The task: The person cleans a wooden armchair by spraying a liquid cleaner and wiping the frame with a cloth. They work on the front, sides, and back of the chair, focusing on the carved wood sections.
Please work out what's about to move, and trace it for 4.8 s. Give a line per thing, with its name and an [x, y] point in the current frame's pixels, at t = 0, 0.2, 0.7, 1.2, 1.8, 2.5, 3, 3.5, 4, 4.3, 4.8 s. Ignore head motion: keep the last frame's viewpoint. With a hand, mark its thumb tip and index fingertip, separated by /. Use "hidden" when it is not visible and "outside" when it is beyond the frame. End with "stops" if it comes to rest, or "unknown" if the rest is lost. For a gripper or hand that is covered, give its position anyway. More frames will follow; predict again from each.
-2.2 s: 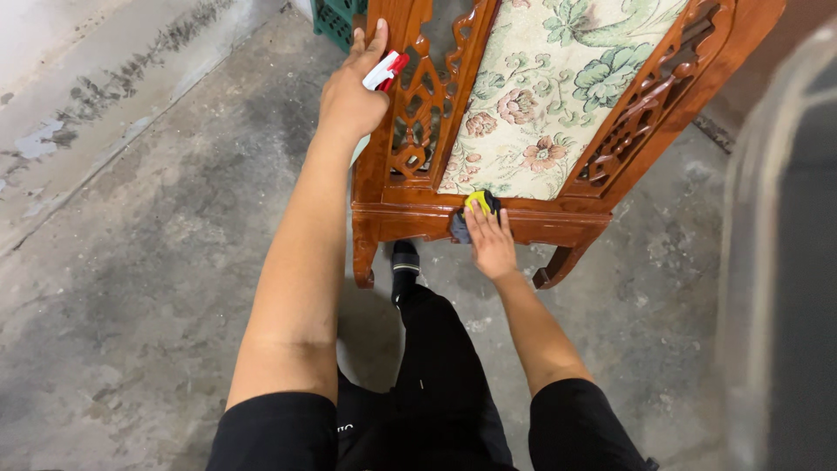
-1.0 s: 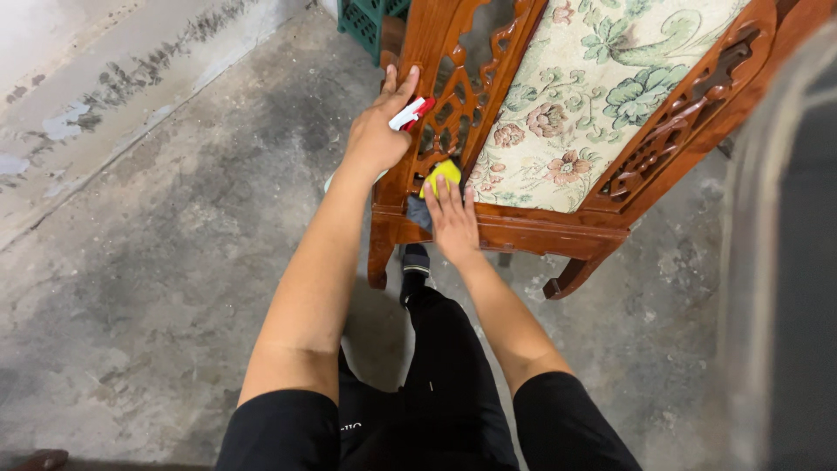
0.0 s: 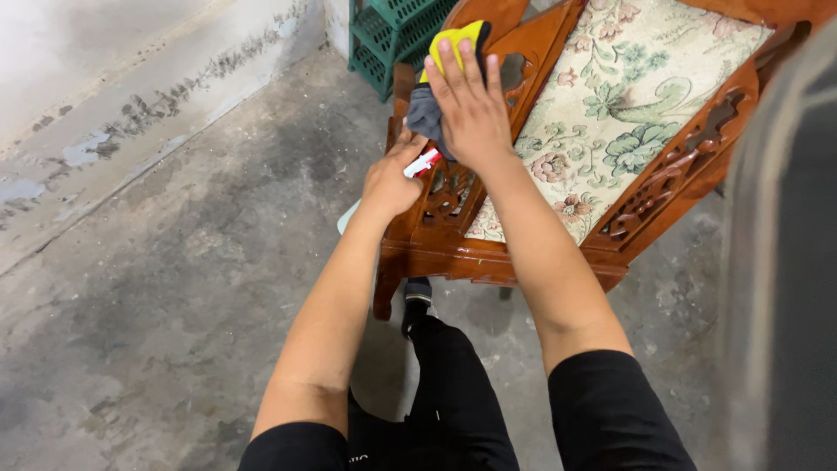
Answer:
yellow and gray cloth: [442, 81] [458, 54] [469, 48] [515, 65] [510, 67] [504, 67] [506, 61] [464, 52] [494, 18] [449, 64] outside
spray bottle with red nozzle: [386, 192] [388, 194] [400, 191] [398, 189] [406, 171] [389, 157] [388, 219] [383, 222] stops
left hand: [413, 180]/[428, 127] [415, 183]/[429, 124] [413, 183]/[429, 124] [418, 180]/[432, 120] [420, 167]/[438, 110] [405, 152]/[421, 108] [419, 211]/[424, 157] [418, 210]/[425, 159] [420, 200]/[424, 153] stops
right hand: [451, 100]/[431, 54] [474, 59]/outside [486, 57]/[476, 4] [555, 30]/[524, 15] [547, 40]/[523, 16] [540, 38]/[516, 17] [542, 37]/[515, 20] [464, 93]/[461, 40] [471, 67]/outside [438, 120]/[447, 58] [491, 28]/outside

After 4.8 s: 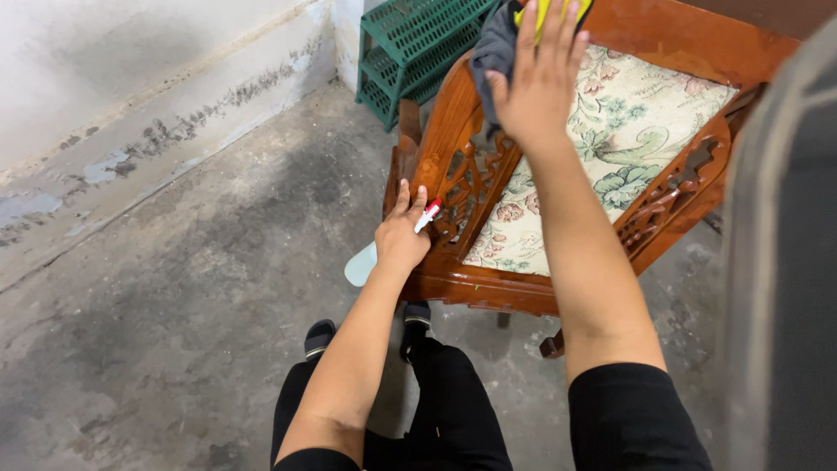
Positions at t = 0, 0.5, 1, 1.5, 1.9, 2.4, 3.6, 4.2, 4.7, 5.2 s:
yellow and gray cloth: [510, 46] [457, 110] [480, 141] [471, 161] [508, 88] [452, 130] [487, 210] [506, 130] [475, 108] [484, 91]
right hand: [488, 73]/[533, 8] [456, 156]/[452, 102] [469, 182]/[481, 133] [468, 194]/[474, 160] [517, 102]/[524, 50] [442, 153]/[448, 119] [529, 196]/[509, 194] [491, 143]/[509, 113] [448, 135]/[470, 89] [473, 116]/[479, 64]

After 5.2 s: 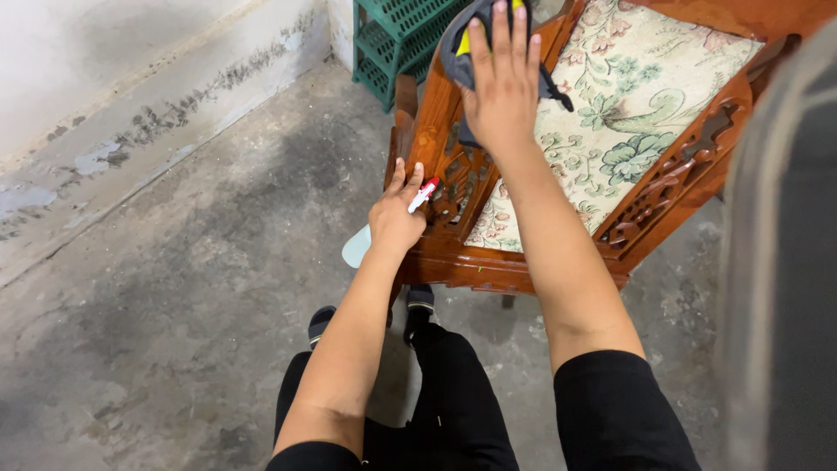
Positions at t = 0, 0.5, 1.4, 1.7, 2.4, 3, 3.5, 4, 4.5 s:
yellow and gray cloth: [481, 55] [467, 102] [450, 130] [454, 129] [432, 179] [424, 214] [421, 209] [418, 232] [432, 264]
spray bottle with red nozzle: [375, 232] [381, 227] [389, 154] [381, 138] [380, 145] [379, 152] [391, 201] [387, 209] [388, 208]
left hand: [412, 212]/[421, 163] [406, 211]/[419, 166] [397, 141]/[419, 84] [439, 117]/[456, 70] [421, 129]/[458, 72] [426, 129]/[456, 68] [408, 185]/[433, 146] [408, 185]/[431, 154] [406, 185]/[431, 155]
right hand: [470, 83]/[475, 24] [461, 134]/[458, 84] [454, 162]/[442, 117] [452, 160]/[441, 121] [441, 205]/[423, 172] [431, 237]/[412, 211] [426, 231]/[407, 204] [421, 252]/[403, 226] [437, 280]/[426, 252]

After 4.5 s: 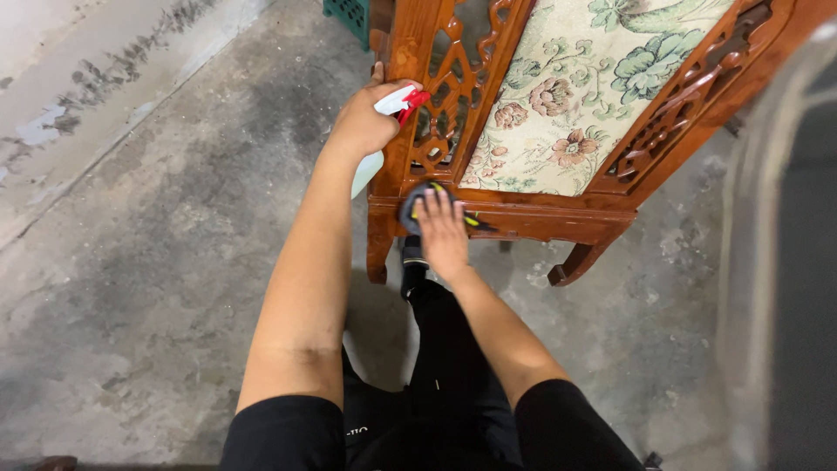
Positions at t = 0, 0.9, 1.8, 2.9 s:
yellow and gray cloth: [426, 209] [509, 213] [503, 209] [485, 205]
right hand: [432, 226]/[419, 197] [494, 220]/[517, 194] [488, 202]/[522, 191] [463, 207]/[498, 191]

